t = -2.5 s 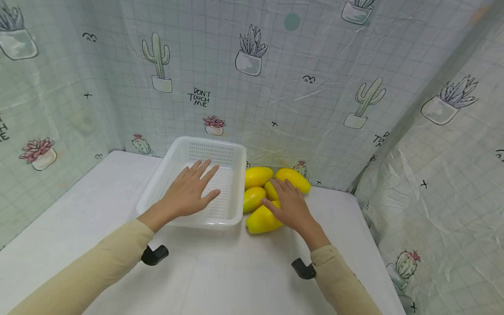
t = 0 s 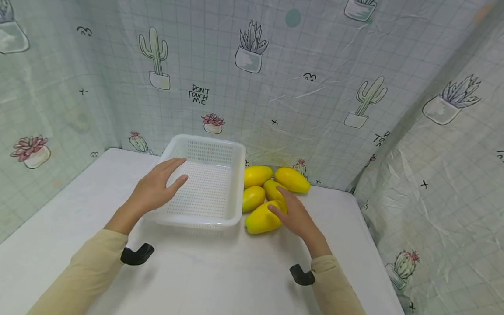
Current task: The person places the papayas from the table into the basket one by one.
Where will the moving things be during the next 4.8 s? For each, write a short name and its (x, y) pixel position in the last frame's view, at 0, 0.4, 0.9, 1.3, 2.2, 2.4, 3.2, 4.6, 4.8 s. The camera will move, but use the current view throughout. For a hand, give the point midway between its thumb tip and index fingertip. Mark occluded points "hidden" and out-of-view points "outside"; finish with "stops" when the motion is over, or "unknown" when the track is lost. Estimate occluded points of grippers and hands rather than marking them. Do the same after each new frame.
large yellow papaya: (265, 217) (265, 217) (265, 217) (265, 217) (269, 216) (269, 216) (267, 217) (276, 199) (276, 196)
left hand: (183, 169) (176, 168) (166, 167) (160, 166) (151, 168) (150, 170) (151, 172) (160, 175) (161, 174)

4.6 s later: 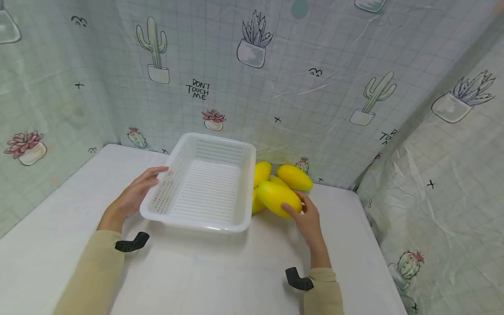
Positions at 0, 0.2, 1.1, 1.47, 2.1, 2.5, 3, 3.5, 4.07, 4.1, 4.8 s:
large yellow papaya: (280, 199) (279, 196) (272, 188) (267, 186) (263, 184) (262, 185) (261, 183) (256, 183) (251, 185) (250, 185) (242, 190)
right hand: (286, 198) (286, 195) (280, 188) (276, 184) (272, 182) (272, 183) (273, 183) (269, 184) (264, 183) (263, 183) (254, 186)

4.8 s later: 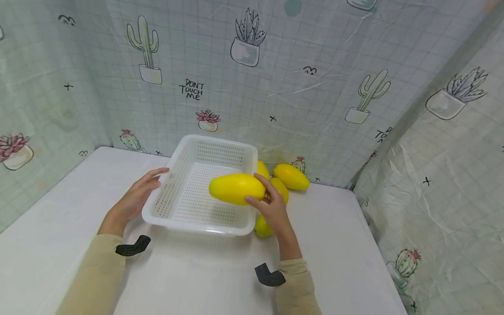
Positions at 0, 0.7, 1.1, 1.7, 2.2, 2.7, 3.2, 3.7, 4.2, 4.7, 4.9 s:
large yellow papaya: (237, 189) (197, 209) stops
right hand: (250, 186) (252, 184) (255, 186) (259, 187) (271, 187) (281, 188) (282, 193) (282, 196) (281, 199) (278, 201) (278, 202)

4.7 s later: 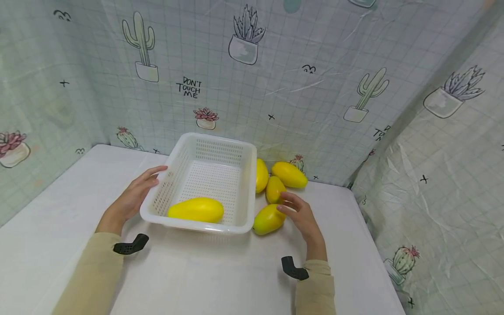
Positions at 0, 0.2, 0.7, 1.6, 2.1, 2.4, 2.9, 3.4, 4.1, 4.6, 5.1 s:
yellow papaya with green tip: (269, 220) (269, 220) (269, 220) (268, 220) (270, 217) (272, 212) (276, 204) (277, 200) (276, 198) (273, 196) (270, 193)
right hand: (277, 200) (277, 201) (275, 206) (272, 214) (275, 212) (278, 207) (282, 201) (285, 198) (284, 195) (281, 193) (279, 191)

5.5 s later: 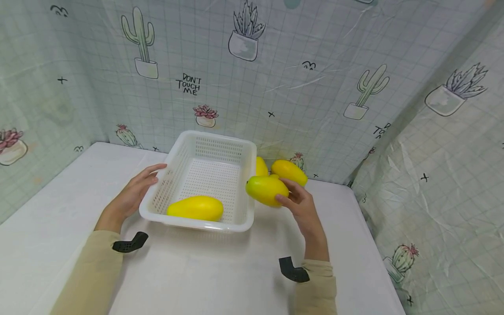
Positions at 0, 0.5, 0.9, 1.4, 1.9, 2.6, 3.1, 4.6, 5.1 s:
yellow papaya with green tip: (268, 191) (260, 188) (256, 190) (252, 192) (245, 194) (226, 206) stops
right hand: (277, 188) (269, 186) (265, 187) (261, 188) (258, 190) (268, 189) (276, 188) stops

